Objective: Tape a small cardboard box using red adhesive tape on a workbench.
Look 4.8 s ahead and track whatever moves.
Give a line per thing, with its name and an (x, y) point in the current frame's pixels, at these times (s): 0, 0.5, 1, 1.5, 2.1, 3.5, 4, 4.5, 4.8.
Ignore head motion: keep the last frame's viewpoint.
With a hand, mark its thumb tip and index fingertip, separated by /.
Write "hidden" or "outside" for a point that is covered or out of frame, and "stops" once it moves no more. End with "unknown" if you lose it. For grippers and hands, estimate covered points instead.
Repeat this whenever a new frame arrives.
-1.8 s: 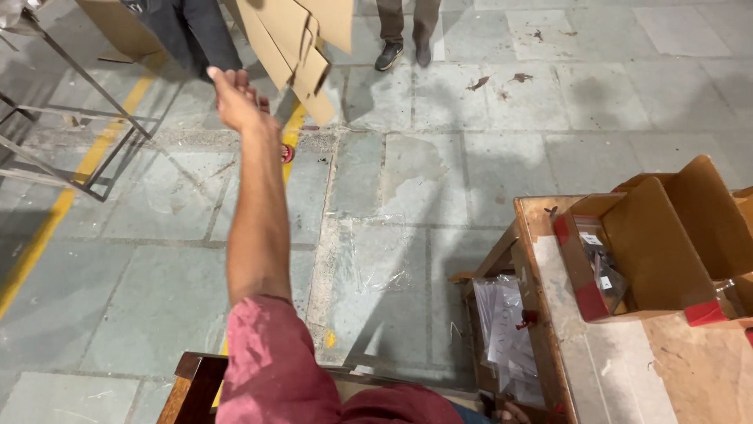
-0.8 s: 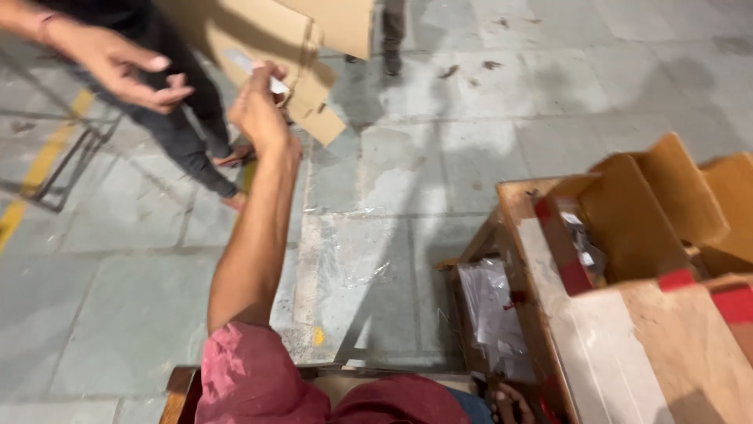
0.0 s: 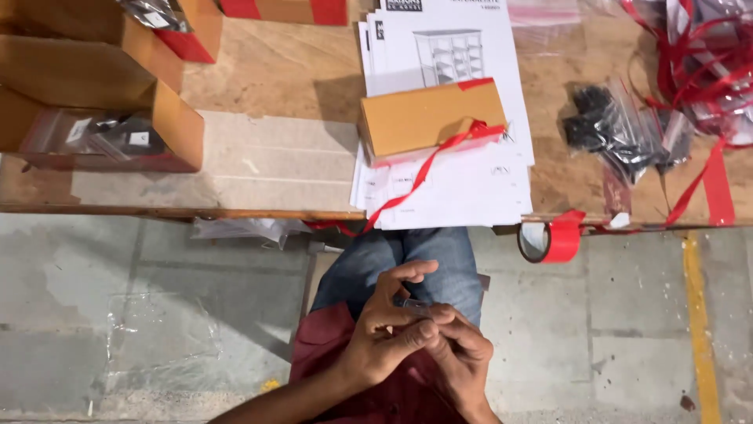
thin metal cutter blade: (412, 306) (458, 305) (414, 277) (390, 302) hidden (402, 380) (431, 334) (434, 336) (437, 330)
length of red ribbon: (418, 179) (431, 170) (426, 213) (445, 251) (411, 263) (434, 250) (429, 219) (435, 214) (434, 213)
left hand: (433, 335)/(445, 315) (402, 230)/(392, 217) (358, 312)/(353, 294) outside/(414, 394) (377, 405)/(375, 391) (433, 412)/(437, 368) (441, 341)/(431, 338) (457, 351)/(430, 334) (453, 345)/(431, 332)
right hand: (426, 338)/(422, 324) (461, 321)/(454, 314) (429, 296)/(428, 294) (409, 320)/(407, 312) (396, 349)/(394, 339) (433, 384)/(435, 377) (446, 343)/(448, 338) (450, 334)/(453, 340) (462, 333)/(465, 344)

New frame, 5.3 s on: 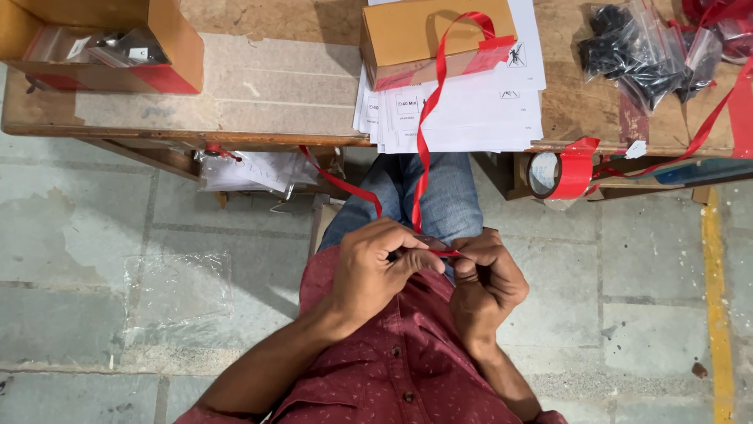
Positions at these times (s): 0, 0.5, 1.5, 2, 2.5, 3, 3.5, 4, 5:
small brown cardboard box with red tape: (438, 39) (438, 39) (438, 39) (438, 39) (438, 39) (440, 40) (441, 50) (452, 38) (437, 59)
roll of red tape: (560, 173) (560, 173) (560, 173) (560, 173) (560, 173) (560, 173) (560, 173) (560, 173) (567, 202)
thin metal cutter blade: (431, 243) (444, 241) (657, 168) (644, 101) outside outside stops
length of red ribbon: (422, 135) (443, 143) (455, 117) (455, 117) (455, 117) (455, 117) (563, 17) (599, 55) (599, 50)
left hand: (441, 258)/(424, 251) (452, 263)/(438, 252) (294, 318)/(313, 276) (325, 291)/(359, 252) (408, 175)/(425, 131) (423, 92)/(440, 28) (415, 95)/(441, 39) (426, 88)/(452, 29) (509, 205)/(533, 157)
right hand: (458, 251)/(462, 264) (471, 243)/(473, 256) (661, 195)/(651, 190) (670, 112)/(665, 103) outside (542, 51)/outside outside (716, 22)/(724, 13) (587, 190)/(591, 187)

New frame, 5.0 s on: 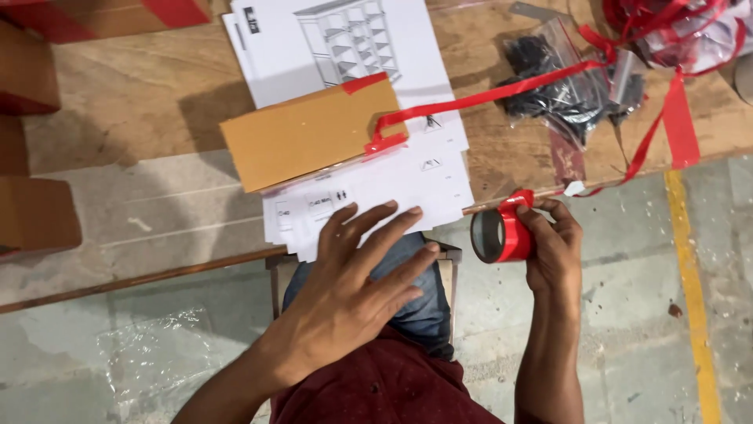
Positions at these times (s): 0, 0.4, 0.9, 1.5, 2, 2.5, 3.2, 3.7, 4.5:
roll of red tape: (504, 233) (514, 264) (414, 254) (397, 211) (388, 195) (385, 199) (384, 209) (389, 225) (379, 239)
length of red ribbon: (512, 90) (512, 90) (512, 90) (512, 90) (512, 90) (512, 90) (512, 90) (512, 90) (499, 163)
left hand: (421, 303)/(436, 254) (425, 310)/(435, 254) (426, 236)/(430, 213) (369, 48)/(348, 83) (361, 56)/(362, 65) (350, 75)/(346, 75) (343, 191)/(402, 144) (378, 203)/(401, 193) (369, 209)/(389, 183)
right hand: (526, 208)/(531, 202) (535, 237)/(539, 238) (441, 230)/(442, 223) (396, 218)/(386, 206) (386, 182)/(375, 174) (381, 186)/(371, 178) (376, 205)/(376, 175) (438, 151)/(454, 112) (418, 194)/(413, 192)

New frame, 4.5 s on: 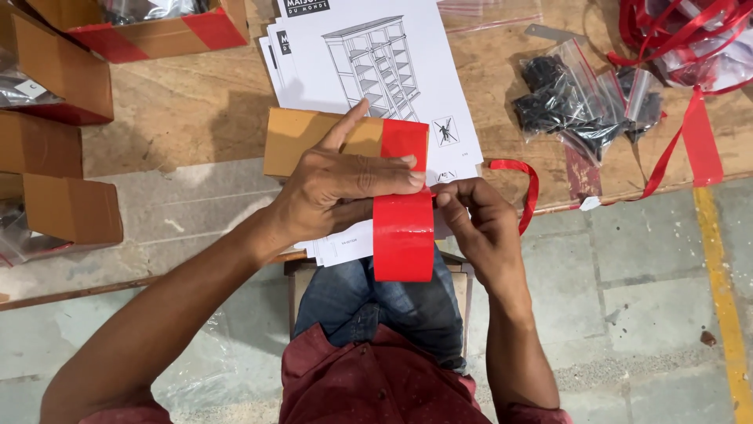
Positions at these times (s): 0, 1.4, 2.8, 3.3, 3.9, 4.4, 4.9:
small brown cardboard box with red tape: (346, 146) (351, 151) (342, 142) (353, 148) (359, 129) (353, 133) (348, 125)
roll of red tape: (404, 239) (397, 258) (379, 260) (375, 241) (431, 157) (430, 146) (389, 96)
length of red ribbon: (524, 171) (531, 170) hidden (446, 195) stops
left hand: (395, 212)/(414, 187) (378, 219)/(418, 232) (374, 224)/(412, 243) (355, 182)/(414, 109) (377, 162)/(395, 80) (364, 158)/(371, 74) (389, 167)/(352, 67)
right hand: (442, 200)/(438, 199) (452, 199)/(447, 201) (441, 232)/(395, 184) (442, 227)/(438, 189) (435, 133)/(413, 123) (440, 138)/(423, 132) (381, 28)/(361, 47)

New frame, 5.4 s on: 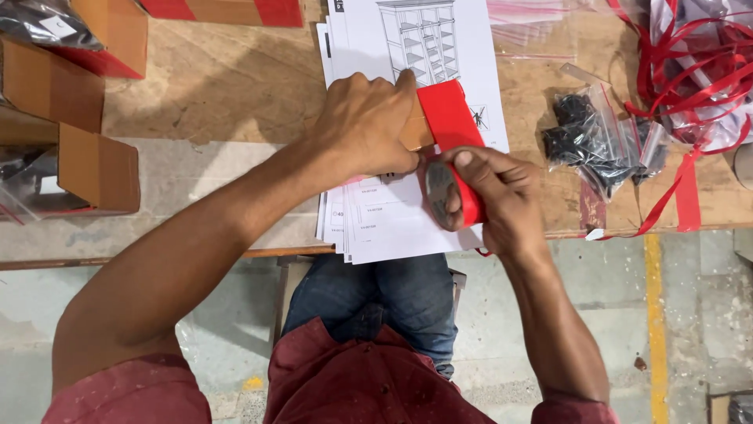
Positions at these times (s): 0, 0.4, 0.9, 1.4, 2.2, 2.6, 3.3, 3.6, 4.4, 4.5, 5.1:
roll of red tape: (455, 192) (455, 191) (458, 184) (455, 185) (460, 189) (463, 195) (463, 198) (464, 202) (471, 213) (474, 212) (480, 216)
thin metal cutter blade: (582, 74) (582, 74) (577, 63) (570, 69) hidden hidden hidden hidden (528, 144) (528, 143) (527, 137)
left hand: (404, 163)/(398, 81) (407, 160)/(455, 93) (418, 175)/(457, 136) (455, 210)/(419, 146) (477, 203)/(407, 133) (485, 215)/(422, 157) (485, 219)/(421, 156) (486, 224)/(404, 151) (491, 246)/(423, 176) (493, 248)/(425, 176) (497, 252)/(436, 177)
right hand: (465, 157)/(444, 160) (459, 151)/(431, 158) (599, 63)/(609, 44) (581, 82)/(595, 68) (525, 152)/(507, 132) (494, 182)/(470, 147) (481, 172)/(459, 149) (492, 165)/(469, 144) (542, 134)/(539, 117) (529, 151)/(521, 135) (513, 194)/(502, 180)

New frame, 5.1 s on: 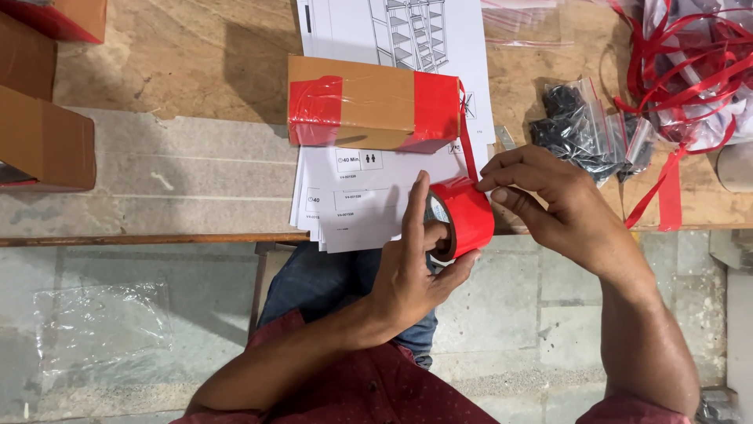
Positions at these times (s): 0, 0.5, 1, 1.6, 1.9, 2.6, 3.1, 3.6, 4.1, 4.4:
roll of red tape: (459, 218) (464, 223) (464, 228) (465, 228) (461, 229) (457, 224) (458, 227) (459, 231) (452, 230) (449, 230)
left hand: (474, 255)/(416, 176) (476, 258)/(424, 178) (477, 263)/(427, 181) (476, 264)/(425, 182) (474, 266)/(427, 182) (455, 233)/(450, 207) (453, 235)/(452, 216) (457, 252)/(453, 227) (454, 254)/(450, 227) (454, 258)/(449, 230)
right hand: (493, 196)/(483, 182) (491, 208)/(461, 181) (482, 211)/(453, 197) (465, 216)/(459, 200) (482, 218)/(464, 208) (489, 209)/(471, 195) (496, 224)/(480, 198) (491, 253)/(494, 224) (488, 250)/(490, 231) (486, 249)/(490, 233)

